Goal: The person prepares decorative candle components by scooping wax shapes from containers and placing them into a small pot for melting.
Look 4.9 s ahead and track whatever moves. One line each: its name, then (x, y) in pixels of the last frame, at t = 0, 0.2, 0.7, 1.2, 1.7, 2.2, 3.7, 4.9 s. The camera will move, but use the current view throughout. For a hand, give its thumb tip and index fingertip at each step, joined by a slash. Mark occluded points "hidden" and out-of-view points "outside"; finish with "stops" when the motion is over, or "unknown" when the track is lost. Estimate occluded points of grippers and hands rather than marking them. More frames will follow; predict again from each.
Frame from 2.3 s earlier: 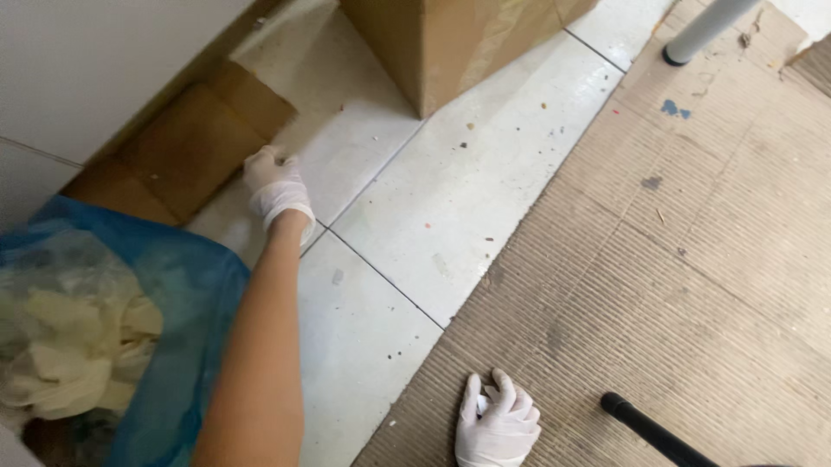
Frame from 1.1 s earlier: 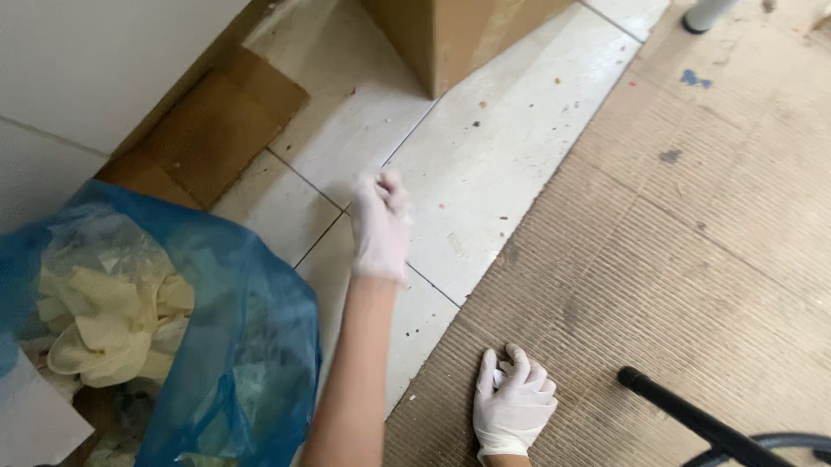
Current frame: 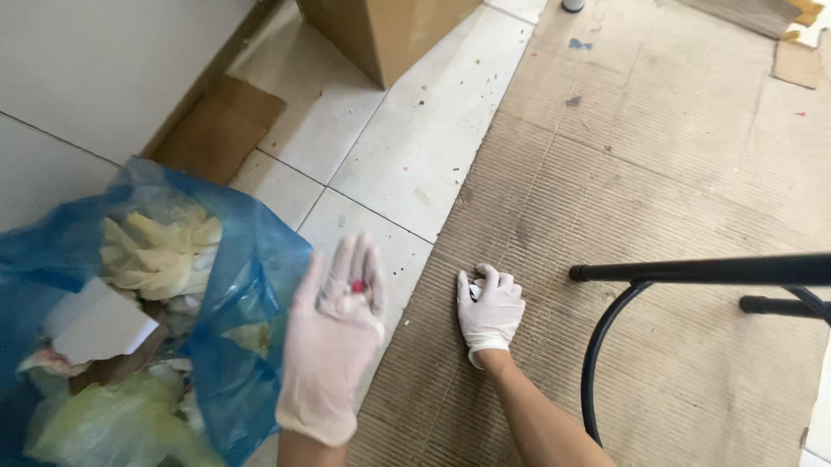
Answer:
white paper tissue: (474, 291) (481, 274) (504, 218) (451, 206) (643, 263) hidden hidden hidden
small red wax piece: (357, 287) (355, 322) (355, 354) (354, 391) hidden hidden hidden hidden
small white wax pieces: (345, 304) (344, 338) (348, 372) (351, 410) hidden hidden hidden hidden
left hand: (318, 260)/(345, 230) (308, 299)/(359, 276) (292, 339)/(338, 295) (279, 384)/(331, 323) unknown
right hand: (461, 276)/(482, 270) (497, 246)/(486, 257) (550, 211)/(525, 197) (485, 197)/(465, 203) unknown

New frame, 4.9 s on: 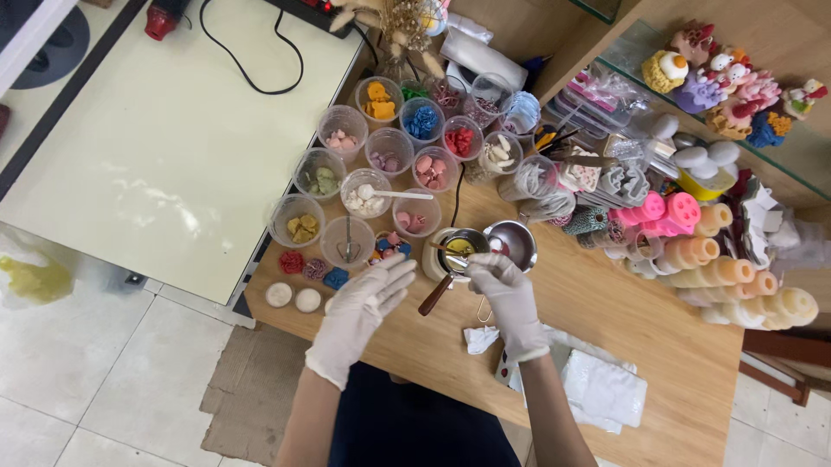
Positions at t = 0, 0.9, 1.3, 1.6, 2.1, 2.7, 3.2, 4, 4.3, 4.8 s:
white paper tissue: (479, 340) (479, 340) (479, 340) (479, 340) (479, 340) (479, 340) (479, 340) (479, 340) (479, 340) (499, 343)
small white wax pieces: (371, 306) (380, 260) (407, 280) (414, 279) (422, 281) (369, 200) hidden hidden hidden hidden
left hand: (381, 272)/(403, 259) (368, 233)/(411, 222) (400, 249)/(435, 250) (411, 256)/(448, 256) (404, 262)/(436, 265) (328, 243)/(362, 238) (483, 341)/(481, 319) (507, 207)/(496, 187) (498, 230)/(478, 199) (448, 279)/(439, 258)
right hand: (477, 268)/(473, 262) (423, 247)/(421, 231) (419, 272)/(421, 257) (421, 293)/(424, 275) (415, 286)/(414, 276) (389, 196)/(392, 195) (521, 241)/(502, 209) (524, 332)/(567, 293) (516, 370)/(553, 338) (521, 345)/(519, 327)

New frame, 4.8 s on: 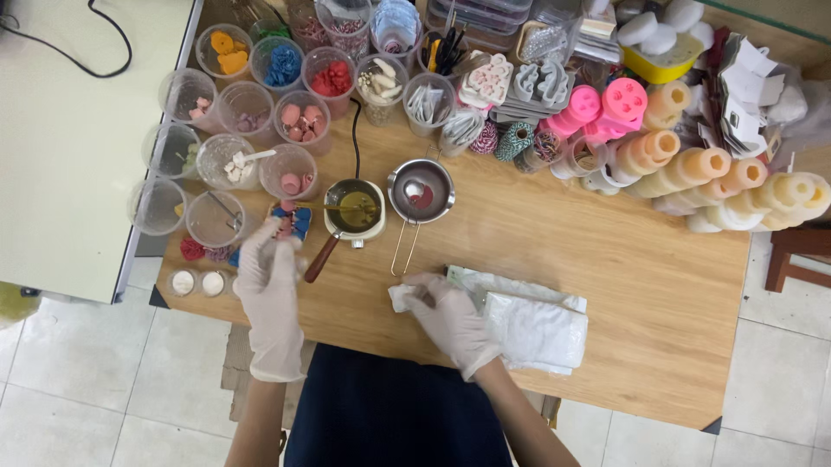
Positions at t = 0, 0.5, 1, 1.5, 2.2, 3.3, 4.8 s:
white paper tissue: (403, 297) (368, 289) (368, 289) (368, 289) (368, 289) (368, 289) (367, 275)
gold stirring spoon: (345, 209) (321, 203) (361, 192) (369, 193) (371, 194) (361, 208) (358, 197)
left hand: (286, 247)/(278, 224) (276, 252)/(277, 241) (268, 263)/(276, 257) (283, 269)/(293, 262) (280, 273)/(291, 264) (301, 279)/(311, 270) (360, 283)/(365, 257)
right hand: (406, 300)/(406, 280) (311, 230)/(315, 204) (353, 180)/(362, 174) (383, 188)/(381, 184) (384, 184)/(383, 183) (370, 196)/(377, 193) (371, 204)/(377, 195)

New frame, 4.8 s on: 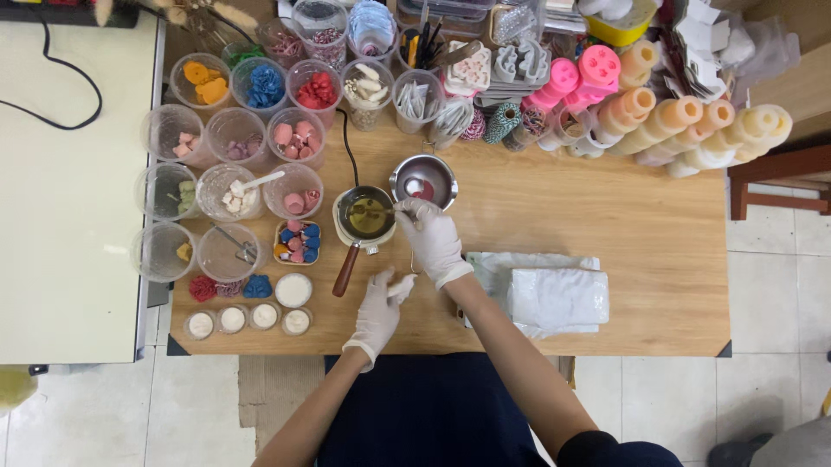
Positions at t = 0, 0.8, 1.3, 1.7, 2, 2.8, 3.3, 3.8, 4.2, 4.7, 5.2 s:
white paper tissue: (403, 287) (460, 277) (482, 267) (475, 299) (446, 316) (382, 355) (498, 304) (547, 291) (543, 297) (506, 313) (473, 311)
left hand: (395, 295)/(396, 269) (445, 285)/(440, 283) (453, 251)/(448, 228) (406, 277)/(397, 254) (362, 330)/(364, 312) (379, 333)/(384, 314) (474, 307)/(463, 263) (509, 290)/(506, 247) (511, 305)/(513, 264) (469, 300)/(479, 285) (447, 287)/(450, 278)
right hand: (399, 216)/(403, 206) (489, 281)/(486, 277) (516, 255)/(510, 251) (482, 300)/(471, 290) (445, 288)/(451, 275) (380, 346)/(376, 346) (521, 317)/(526, 270) (590, 303)/(609, 303) (591, 322)/(614, 326) (566, 298)/(576, 294) (505, 297)/(500, 289)

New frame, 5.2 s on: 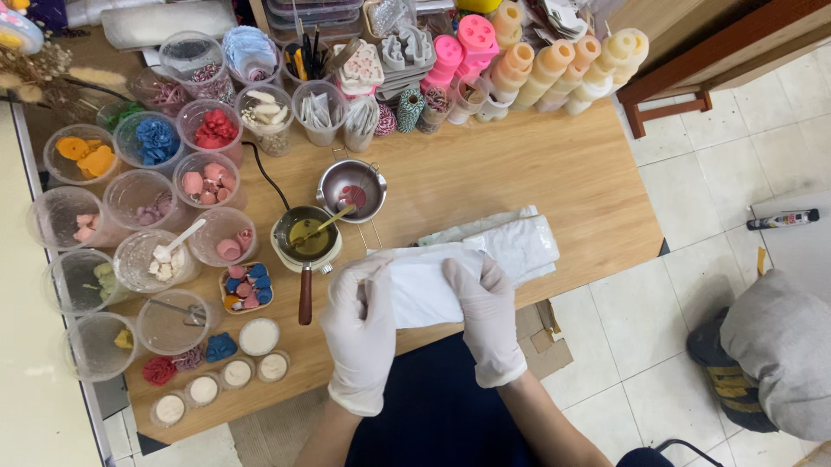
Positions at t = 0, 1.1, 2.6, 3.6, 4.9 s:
white paper tissue: (423, 287) (460, 165) (449, 151) stops
black tweezers: hidden hidden hidden (290, 49) (319, 246)
left hand: (390, 273)/(389, 263) (442, 168)/(423, 153) (479, 237)/(453, 208) (290, 269)/(284, 242) (290, 327)/(278, 308)
right hand: (449, 263)/(444, 258) (470, 156)/(472, 161) (433, 2)/outside (286, 22)/(291, 21) (317, 250)/(321, 244)

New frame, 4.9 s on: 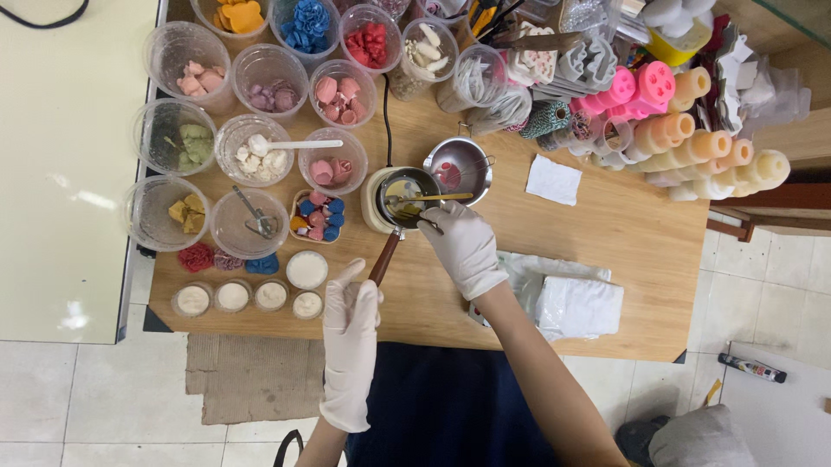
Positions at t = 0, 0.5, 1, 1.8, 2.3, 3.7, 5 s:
black tweezers: (423, 219) (407, 211) (412, 210) (436, 223) (454, 224) (452, 233) (443, 241)
right hand: (420, 223)/(425, 217) (411, 218)/(421, 214) (420, 219)/(426, 211) (449, 225)/(449, 233) (469, 235)/(465, 243) (465, 241)/(465, 249) (460, 249)/(458, 260)

